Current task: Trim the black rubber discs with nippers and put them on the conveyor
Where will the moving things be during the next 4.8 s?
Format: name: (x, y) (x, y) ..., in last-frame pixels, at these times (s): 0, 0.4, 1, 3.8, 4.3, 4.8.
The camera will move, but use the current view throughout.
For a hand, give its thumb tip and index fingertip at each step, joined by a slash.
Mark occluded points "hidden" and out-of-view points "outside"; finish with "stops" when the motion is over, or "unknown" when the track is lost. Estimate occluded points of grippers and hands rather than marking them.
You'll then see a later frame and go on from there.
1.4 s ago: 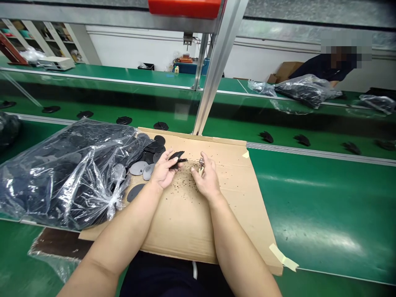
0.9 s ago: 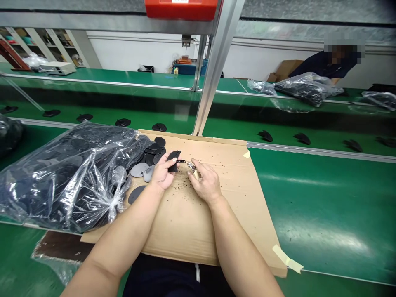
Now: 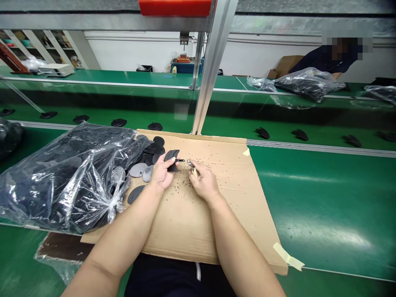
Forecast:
metal nippers with cream handles: (192, 167) (196, 167) (185, 173) (159, 154) (205, 165) (205, 164)
notched black rubber piece: (172, 159) (173, 157) (172, 164) hidden (178, 158) (181, 161)
right hand: (192, 172)/(188, 160) (191, 171)/(191, 158) (186, 179)/(181, 166) (159, 159)/(154, 155) (195, 161)/(202, 159) (192, 163)/(199, 159)

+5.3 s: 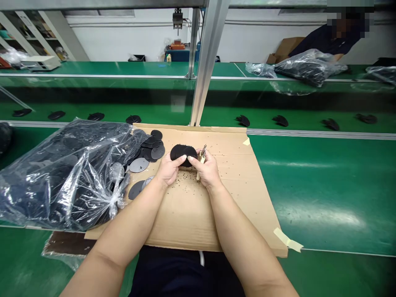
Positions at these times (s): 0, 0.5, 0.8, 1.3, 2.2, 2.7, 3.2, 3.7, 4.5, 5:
metal nippers with cream handles: (202, 157) (203, 158) (201, 159) (197, 163) (194, 163) (208, 156) (219, 158) (223, 160) (205, 157) (198, 157)
notched black rubber piece: (179, 153) (179, 154) (179, 155) (182, 156) (183, 156) (166, 136) (161, 119) stops
notched black rubber piece: (243, 120) (243, 120) (243, 120) (243, 120) (243, 120) (243, 120) (243, 120) (235, 120) (190, 151) (169, 152)
round black rubber disc: (189, 156) (190, 156) (190, 156) (185, 151) (184, 152) (171, 136) (163, 119) stops
left hand: (188, 156)/(184, 148) (188, 157)/(185, 149) (188, 157)/(185, 150) (182, 154)/(183, 151) (183, 152)/(185, 155) (173, 135)/(168, 128) (221, 132)/(226, 128) (234, 124)/(229, 114) (192, 152)/(186, 149) (177, 153)/(173, 151)
right hand: (189, 157)/(194, 154) (189, 156)/(194, 153) (190, 155)/(192, 157) (187, 160)/(185, 156) (188, 160)/(185, 157) (202, 151)/(202, 150) (215, 150)/(212, 153) (220, 152)/(215, 155) (197, 152)/(198, 152) (185, 162)/(198, 148)

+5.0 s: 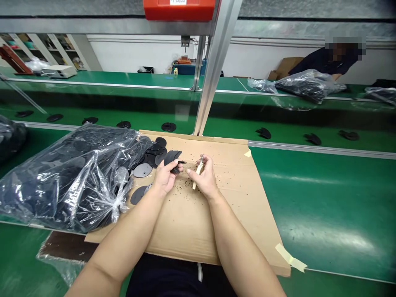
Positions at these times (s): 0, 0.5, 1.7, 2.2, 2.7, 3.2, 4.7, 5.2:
metal nippers with cream handles: (200, 166) (186, 167) (188, 167) (199, 163) (183, 171) (184, 172) (184, 162) (138, 170)
notched black rubber piece: (173, 159) (168, 158) (168, 158) (170, 154) (175, 164) (171, 165) (172, 161) (190, 160)
round black rubber disc: (142, 171) (142, 171) (142, 171) (142, 171) (142, 171) (142, 171) (142, 171) (150, 163)
left hand: (180, 160)/(176, 158) (172, 158)/(170, 158) (173, 157)/(170, 156) (174, 155)/(171, 154) (174, 157)/(173, 156) (174, 160)/(174, 157) (180, 159)/(179, 156) (186, 163)/(181, 160)
right hand: (187, 170)/(200, 157) (184, 171)/(184, 161) (186, 170)/(184, 161) (193, 166)/(194, 158) (183, 176)/(179, 168) (183, 176)/(179, 167) (174, 169)/(174, 162) (144, 175)/(142, 172)

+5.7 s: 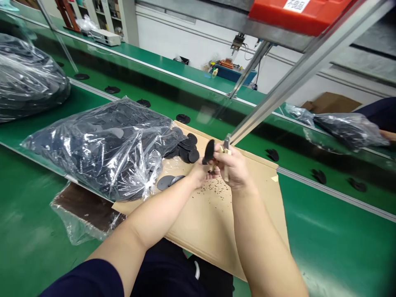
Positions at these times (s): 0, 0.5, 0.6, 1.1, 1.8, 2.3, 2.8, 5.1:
metal nippers with cream handles: (226, 148) (240, 177) (238, 175) (235, 175) (237, 177) (233, 182) (228, 182) (275, 159)
notched black rubber piece: (218, 165) (215, 162) (214, 162) (216, 167) (217, 166) (218, 171) (218, 172) (213, 126)
notched black rubber piece: (272, 155) (272, 155) (272, 155) (272, 155) (272, 155) (272, 155) (272, 155) (261, 155)
round black rubber disc: (209, 152) (224, 171) (223, 171) (225, 173) (226, 173) (222, 167) (223, 168) (215, 127)
right hand: (211, 155)/(211, 152) (233, 174)/(228, 173) (232, 172)/(229, 172) (228, 172)/(224, 171) (228, 172)/(225, 175) (227, 177)/(225, 172) (224, 178)/(222, 175) (262, 156)/(264, 159)

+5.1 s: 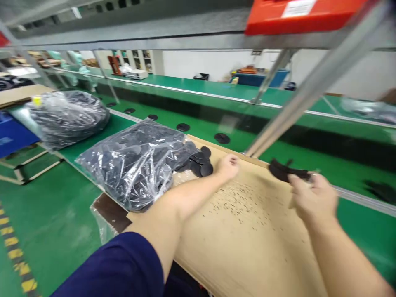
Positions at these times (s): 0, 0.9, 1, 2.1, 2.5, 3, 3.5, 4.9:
metal nippers with cream handles: (311, 177) (256, 204) (255, 204) (241, 200) (248, 201) (235, 203) (231, 202) (270, 184)
notched black rubber piece: (286, 172) (241, 196) (239, 194) (237, 194) (242, 189) (241, 199) (248, 203) (243, 204)
left hand: (239, 164)/(242, 162) (231, 184)/(229, 179) (230, 183)/(227, 178) (229, 184)/(225, 178) (231, 181)/(224, 176) (230, 181)/(232, 183) (233, 185)/(234, 186) (243, 200)/(240, 190)
right hand: (291, 172)/(295, 177) (246, 204)/(256, 192) (247, 204)/(252, 192) (243, 204)/(238, 194) (246, 204)/(244, 192) (234, 207)/(231, 195) (233, 207)/(229, 195) (253, 185)/(255, 177)

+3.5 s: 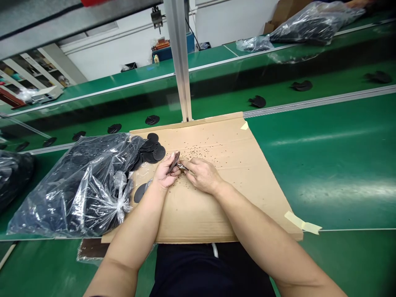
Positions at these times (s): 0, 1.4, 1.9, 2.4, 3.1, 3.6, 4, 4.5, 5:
metal nippers with cream handles: (183, 167) (194, 137) (152, 156) (161, 152) (201, 142) (193, 151) (191, 151) (188, 155) (187, 159)
notched black rubber piece: (174, 162) (186, 162) (185, 163) (185, 164) (168, 152) (169, 154) (168, 155) (172, 154) (175, 157)
round black rubber disc: (159, 153) (159, 153) (156, 158) (167, 155) (190, 143) (180, 154) (180, 156) (176, 153) (178, 151)
left hand: (177, 153)/(178, 154) (186, 160)/(184, 153) unknown
right hand: (186, 170)/(180, 163) (185, 144)/(185, 137) (160, 159)/(154, 160) (171, 158)/(162, 154) (189, 142)/(198, 137) (181, 154)/(186, 149) (178, 157)/(186, 151) (178, 155)/(181, 152) (179, 157)/(176, 156)

